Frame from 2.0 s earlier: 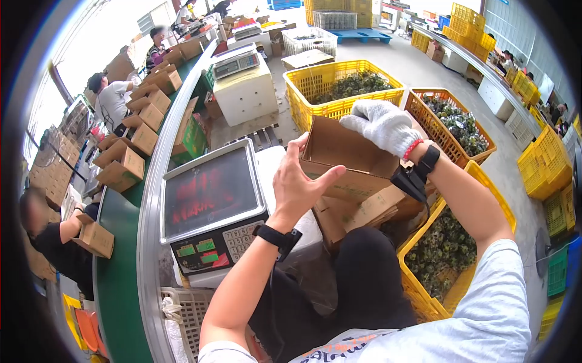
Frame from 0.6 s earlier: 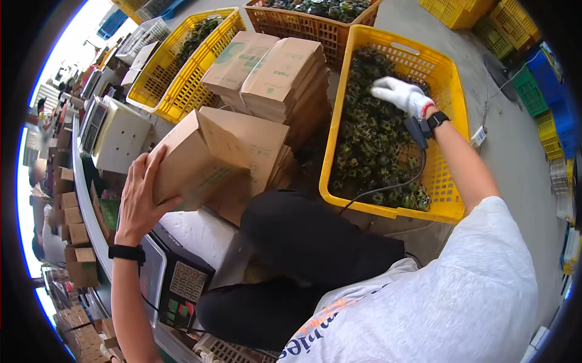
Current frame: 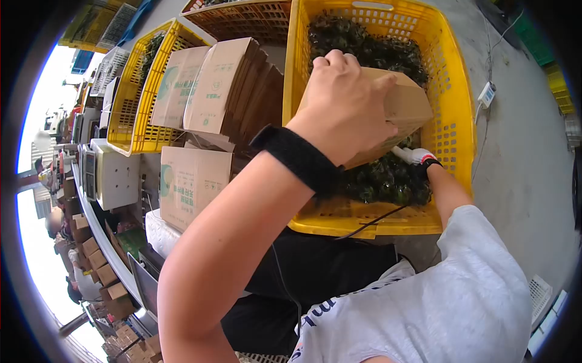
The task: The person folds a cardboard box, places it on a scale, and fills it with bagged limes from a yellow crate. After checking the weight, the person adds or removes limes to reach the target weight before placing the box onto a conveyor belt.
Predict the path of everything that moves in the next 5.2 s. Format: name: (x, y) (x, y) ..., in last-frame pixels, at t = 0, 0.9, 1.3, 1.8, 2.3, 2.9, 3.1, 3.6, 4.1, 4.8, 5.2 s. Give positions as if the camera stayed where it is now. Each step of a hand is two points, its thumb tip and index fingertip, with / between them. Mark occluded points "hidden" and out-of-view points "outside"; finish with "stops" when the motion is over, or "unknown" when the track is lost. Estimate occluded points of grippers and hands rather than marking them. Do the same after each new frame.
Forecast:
brown cardboard box with green lime print: (387, 113) (362, 150) (359, 150) (358, 99) (288, 102) (134, 295) (129, 319) (136, 314) (140, 307) stops
bunch of bagged limes: hidden hidden (402, 142) (428, 124) (240, 109) hidden hidden hidden hidden hidden hidden
left hand: (387, 122)/(386, 73) (357, 142)/(342, 115) (358, 146)/(332, 124) (313, 109)/(308, 101) (223, 190)/(275, 170) (157, 339)/(150, 307) (156, 346)/(143, 318) (150, 348)/(150, 332) (127, 334)/(124, 326) outside/(126, 361) outside
right hand: (393, 149)/(402, 147) (391, 149)/(390, 149) (388, 144)/(384, 142) (411, 82)/(394, 76) unknown

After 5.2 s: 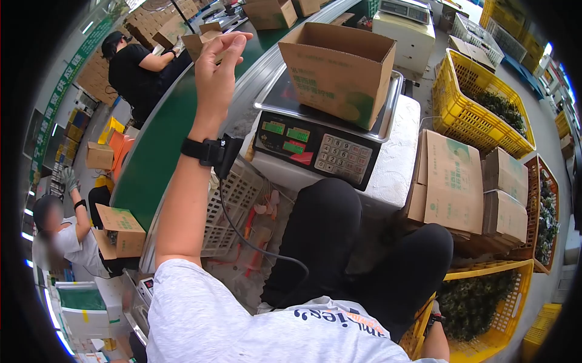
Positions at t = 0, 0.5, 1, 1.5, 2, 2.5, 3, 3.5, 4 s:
bagged green lime: hidden hidden (424, 40) (452, 117) (494, 156) (447, 323) hidden hidden hidden
bagged green lime: hidden hidden hidden hidden hidden hidden hidden (463, 307) (367, 23)
left hand: (239, 37)/(248, 36) (243, 58)/(252, 56) (199, 95)/(208, 92) (211, 82)/(223, 80) (221, 90)/(232, 88) (356, 212)/(366, 192) (367, 217)/(371, 203) (365, 221)/(368, 202) (350, 233)/(360, 204)
right hand: (424, 299)/(426, 298) (527, 230)/(529, 204) (402, 45)/(400, 26) (443, 114)/(442, 105) (485, 154)/(486, 146) (440, 326)/(448, 322) (429, 303)/(439, 309) (458, 315)/(466, 308) (382, 31)/(390, 2)

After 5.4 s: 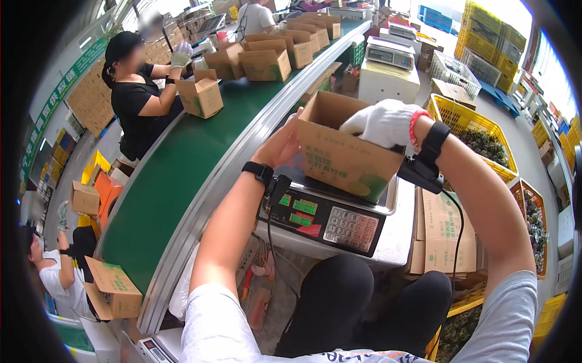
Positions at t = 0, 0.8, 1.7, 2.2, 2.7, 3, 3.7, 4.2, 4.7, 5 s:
brown cardboard box with green lime print: (348, 148) (346, 150) (357, 150) (359, 155) (278, 140) (187, 135) (288, 74) stops
brown cardboard box with green lime print: (447, 231) (447, 231) (447, 231) (447, 231) (447, 231) (447, 231) (443, 231) (446, 225) (465, 243) (459, 244)
left hand: (298, 109)/(318, 116) (300, 127)/(315, 129) (313, 120)/(327, 133) (329, 137)/(334, 148) (229, 142)/(250, 145) (180, 135)/(178, 161) (355, 179)/(356, 169) (451, 249)/(427, 240) (471, 191)/(440, 166) (469, 226)/(453, 182)
right hand: (356, 138)/(352, 135) (357, 142)/(352, 136) (407, 159)/(403, 127) (396, 182)/(391, 161) (426, 195)/(423, 166) (473, 238)/(473, 228) (466, 254)/(476, 258) (468, 256)/(480, 252) (496, 269)/(502, 252) (500, 260)/(499, 241)

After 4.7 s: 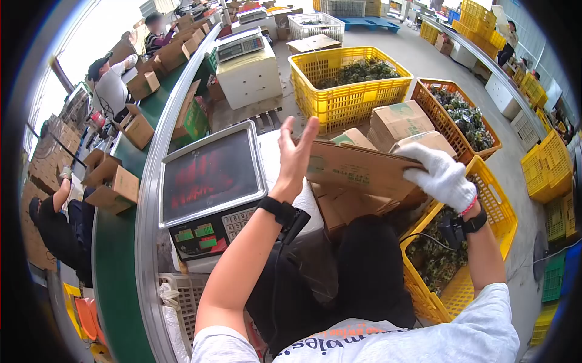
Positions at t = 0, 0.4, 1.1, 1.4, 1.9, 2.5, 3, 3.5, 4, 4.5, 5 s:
brown cardboard box with green lime print: (359, 170) (355, 181) (357, 180) (359, 191) (372, 194) (446, 188) (440, 254) (435, 254) (447, 243) (488, 222) (486, 196)
bunch of bagged limes: hidden hidden hidden hidden hidden hidden hidden hidden (445, 274) (526, 215) hidden
left hand: (315, 121)/(287, 119) (341, 153)/(304, 125) (346, 174)/(332, 160) (339, 176)/(326, 125) (351, 187)/(354, 136) (428, 205)/(434, 151) (434, 262)/(445, 239) (432, 261)/(437, 237) (444, 254)/(446, 227) (470, 210)/(469, 220) (438, 177)/(455, 192)
right hand: (409, 174)/(402, 154) (414, 162)/(398, 145) (381, 158)/(385, 134) (373, 179)/(373, 164) (377, 180)/(373, 162) (448, 254)/(450, 267) (430, 280)/(428, 288) (435, 268)/(425, 273) (462, 256)/(449, 262) (526, 215)/(524, 208) (482, 229)/(486, 220)

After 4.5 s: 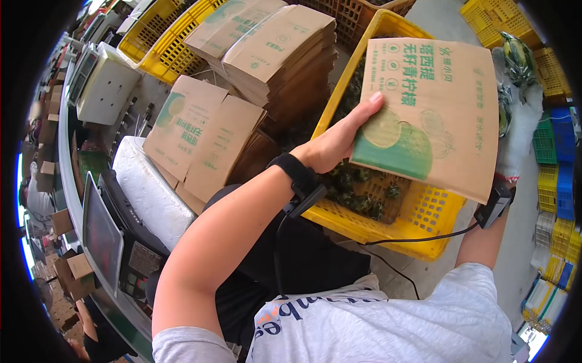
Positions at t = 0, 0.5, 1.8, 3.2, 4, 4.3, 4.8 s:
brown cardboard box with green lime print: (427, 116) (376, 59) (115, 238) (75, 313) (74, 287) (81, 254) (86, 247)
bunch of bagged limes: (511, 80) hidden (133, 269) hidden hidden hidden hidden
left hand: (381, 92)/(395, 104) (251, 71)/(322, 73) (117, 281)/(120, 278) (101, 317)/(93, 287) (77, 279)/(65, 276) (76, 276)/(66, 270) (75, 275)/(66, 268)
right hand: (512, 80)/(503, 66) (429, 114)/(433, 94) (320, 161)/(331, 145) unknown

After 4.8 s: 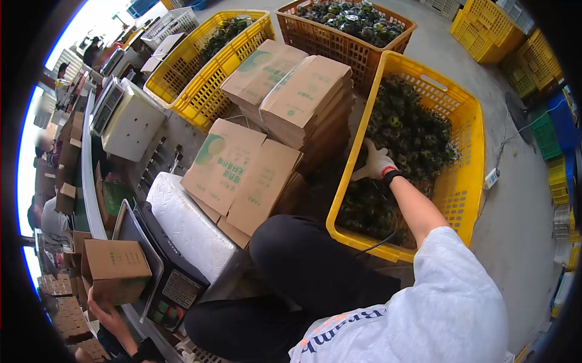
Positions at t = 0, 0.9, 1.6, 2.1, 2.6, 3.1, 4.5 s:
brown cardboard box with green lime print: (116, 270) (103, 289) (108, 303) (103, 323) (108, 320) (109, 317) (111, 277)
handful of bagged limes: hidden hidden (156, 86) (71, 283) (93, 298) (98, 300) hidden
left hand: (101, 295)/(91, 287) (103, 296)/(91, 291) (94, 295)/(81, 288) (94, 327)/(84, 320) (93, 313)/(85, 309) (89, 324)/(86, 318) (101, 291)/(109, 282)
right hand: (354, 179)/(369, 142) (352, 203)/(363, 178) (179, 149)/(164, 108) (79, 273)/(68, 277) (92, 283)/(82, 291) (79, 290)/(69, 286) (90, 290)/(75, 272)

